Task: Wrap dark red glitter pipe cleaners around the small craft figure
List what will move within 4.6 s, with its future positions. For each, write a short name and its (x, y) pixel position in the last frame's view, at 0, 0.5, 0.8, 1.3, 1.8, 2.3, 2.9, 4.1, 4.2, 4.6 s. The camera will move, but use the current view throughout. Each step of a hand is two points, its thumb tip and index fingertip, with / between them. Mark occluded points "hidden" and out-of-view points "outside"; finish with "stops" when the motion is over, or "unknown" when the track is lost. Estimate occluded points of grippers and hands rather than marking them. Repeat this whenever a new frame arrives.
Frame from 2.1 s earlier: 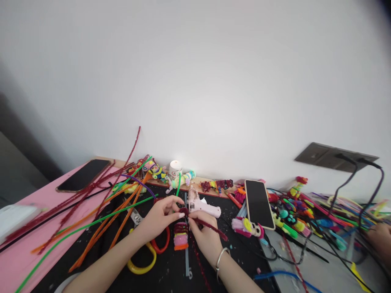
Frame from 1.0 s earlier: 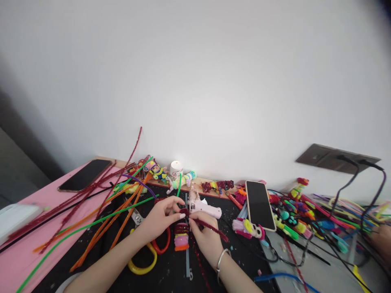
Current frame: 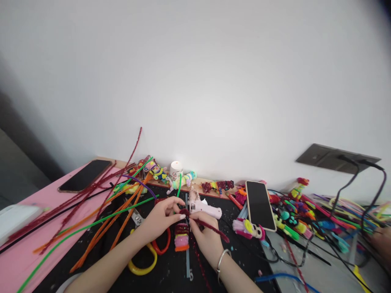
dark red glitter pipe cleaner with coiled end: (200, 221) (200, 221) (200, 222) (201, 214) (200, 214) (199, 213) (197, 206) (180, 181) stops
left hand: (183, 216)/(185, 208) (184, 217)/(184, 208) (184, 217)/(184, 208) (185, 218)/(187, 208) (185, 220)/(189, 215) (186, 220)/(188, 217) (187, 226)/(189, 225) (178, 197)/(176, 194) stops
right hand: (191, 217)/(187, 224) (191, 218)/(187, 225) (191, 217)/(188, 224) (195, 212)/(192, 221) (194, 214)/(191, 223) (195, 212)/(194, 227) (197, 213)/(195, 228) (196, 210)/(196, 204) stops

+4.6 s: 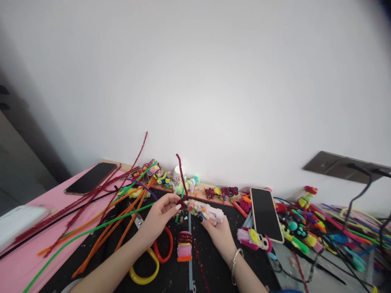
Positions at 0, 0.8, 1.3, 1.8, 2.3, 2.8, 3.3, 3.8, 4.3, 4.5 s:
right hand: (200, 217)/(197, 210) (200, 217)/(198, 210) (200, 219)/(199, 209) (201, 222)/(199, 218) (200, 217)/(198, 210) stops

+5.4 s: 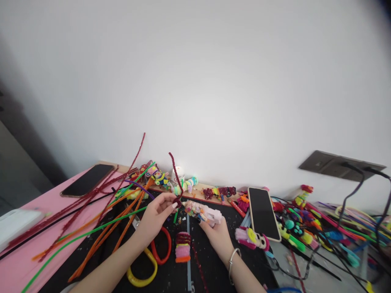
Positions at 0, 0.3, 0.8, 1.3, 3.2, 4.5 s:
dark red glitter pipe cleaner with coiled end: (180, 186) (182, 188) (183, 188) (182, 187) (199, 214) (197, 229)
left hand: (178, 203)/(175, 200) (179, 207)/(177, 202) (180, 207)/(178, 203) (180, 207)/(178, 203) (184, 220)/(189, 221) (182, 214)/(182, 205)
right hand: (198, 219)/(196, 213) (198, 219)/(196, 211) (199, 217)/(196, 211) (198, 218)/(196, 210) (203, 218)/(203, 207) (196, 228)/(189, 232)

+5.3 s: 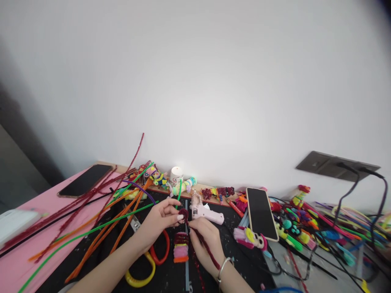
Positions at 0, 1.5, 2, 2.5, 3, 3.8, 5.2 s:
dark red glitter pipe cleaner with coiled end: (193, 229) (193, 230) (193, 227) (192, 225) (195, 225) (198, 220) (198, 221)
left hand: (184, 216)/(180, 207) (185, 224)/(181, 211) (185, 223)/(181, 211) (184, 222)/(181, 208) (183, 226)/(183, 211) (183, 218)/(180, 205) (178, 206)/(174, 197)
right hand: (193, 228)/(183, 230) (193, 227)/(184, 231) (194, 225)/(183, 226) (194, 224)/(184, 219) (191, 224)/(184, 228) (193, 216)/(190, 218) (193, 216)/(190, 219)

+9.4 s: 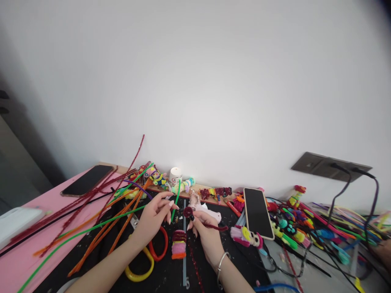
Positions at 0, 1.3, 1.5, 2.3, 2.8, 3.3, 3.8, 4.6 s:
left hand: (174, 201)/(173, 196) (176, 205)/(177, 199) (180, 214)/(182, 204) (181, 219)/(184, 212) (183, 219)/(183, 209) (184, 220)/(183, 215) (184, 221)/(183, 216) (183, 226)/(184, 223)
right hand: (191, 215)/(188, 219) (190, 216)/(188, 220) (189, 217)/(187, 222) (187, 220)/(185, 226) (189, 216)/(188, 219) (188, 216)/(188, 221) (188, 216)/(187, 222) (192, 213)/(192, 229)

